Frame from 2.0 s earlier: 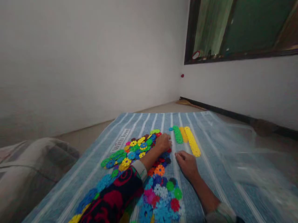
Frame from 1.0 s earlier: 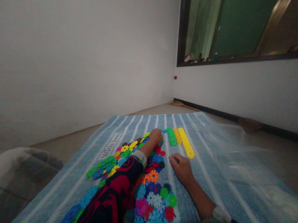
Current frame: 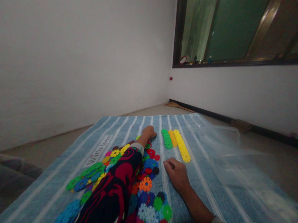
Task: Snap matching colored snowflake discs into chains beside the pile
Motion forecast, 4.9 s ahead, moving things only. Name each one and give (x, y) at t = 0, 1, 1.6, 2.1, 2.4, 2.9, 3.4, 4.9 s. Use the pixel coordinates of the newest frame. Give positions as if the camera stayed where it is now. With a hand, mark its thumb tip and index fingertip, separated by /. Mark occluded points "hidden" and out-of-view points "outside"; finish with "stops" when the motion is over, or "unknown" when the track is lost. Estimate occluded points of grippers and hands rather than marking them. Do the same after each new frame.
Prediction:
left hand: (154, 135)/(153, 133) (141, 144)/(142, 146) (136, 164)/(139, 164) unknown

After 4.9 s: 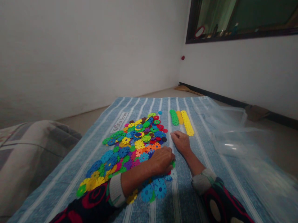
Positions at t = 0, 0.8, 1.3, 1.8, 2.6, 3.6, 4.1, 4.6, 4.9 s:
small green snowflake disc: hidden hidden hidden hidden hidden (124, 158) (129, 149) stops
left hand: (170, 167)/(171, 165) (128, 157)/(125, 157) (125, 162)/(124, 163) (125, 163)/(127, 165) (125, 163)/(127, 159) (126, 163)/(124, 163) (131, 153)/(132, 150) (131, 152)/(132, 150) (131, 153)/(128, 151)

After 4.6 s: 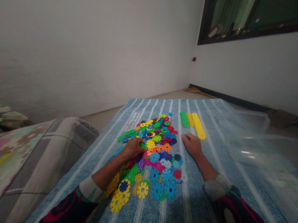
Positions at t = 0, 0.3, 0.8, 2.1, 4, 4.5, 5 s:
small green snowflake disc: (142, 146) (143, 146) (169, 138) (186, 136) (174, 114) (176, 114) (178, 113)
left hand: (143, 150)/(143, 147) (143, 150)/(140, 148) (167, 140)/(165, 139) (181, 136)/(182, 137) (175, 114)/(174, 114) unknown

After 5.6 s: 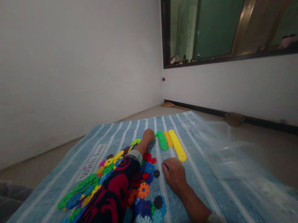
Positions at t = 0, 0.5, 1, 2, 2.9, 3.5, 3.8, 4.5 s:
left hand: (152, 135)/(153, 135) (152, 136)/(153, 136) (141, 147)/(143, 150) (108, 213)/(110, 219) outside outside outside outside
right hand: (164, 165)/(164, 168) (164, 165)/(163, 168) (166, 165)/(165, 169) (169, 166)/(168, 168) (163, 203)/(162, 196) (162, 203)/(162, 196) (163, 202)/(162, 197) (162, 209)/(158, 196)

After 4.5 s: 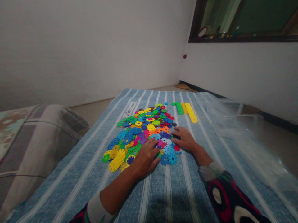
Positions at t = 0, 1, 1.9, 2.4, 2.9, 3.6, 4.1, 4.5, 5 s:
small green snowflake disc: hidden (172, 135) (173, 131) (171, 131) (155, 144) stops
small green snowflake disc: hidden hidden hidden hidden hidden (174, 144) (174, 142) (175, 141) (163, 143)
left hand: (158, 159)/(160, 152) (157, 156)/(157, 156) (156, 149)/(156, 151) (155, 146)/(153, 148) (155, 144)/(152, 144) (157, 146)/(153, 145) stops
right hand: (172, 140)/(170, 134) (173, 138)/(173, 137) (175, 132)/(173, 132) (174, 132)/(172, 133) (159, 145)/(159, 148) (173, 141)/(171, 137) (176, 142)/(172, 139) (175, 144)/(173, 141) (162, 144)/(162, 144)

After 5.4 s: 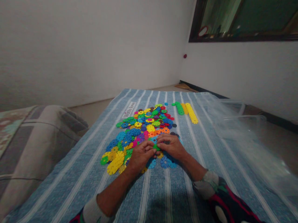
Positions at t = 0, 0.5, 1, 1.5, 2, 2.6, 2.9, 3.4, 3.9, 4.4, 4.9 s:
small green snowflake disc: (156, 147) (153, 145) (157, 135) (168, 105) (171, 104) (172, 104) (172, 104) (172, 104) stops
left hand: (160, 150)/(155, 147) (157, 148)/(153, 146) (157, 136)/(155, 135) (166, 107)/(168, 106) (169, 104)/(171, 104) (169, 103)/(170, 105) (169, 104)/(170, 104) (169, 105)/(170, 105) (159, 107)/(159, 108) (135, 127)/(136, 129) (120, 134)/(121, 135)
right hand: (158, 145)/(157, 147) (154, 145)/(153, 147) (158, 134)/(159, 137) (173, 127)/(172, 133) (172, 128)/(171, 133) (172, 128)/(171, 133) (172, 128)/(171, 132) (172, 128)/(170, 132) (173, 128)/(172, 133) stops

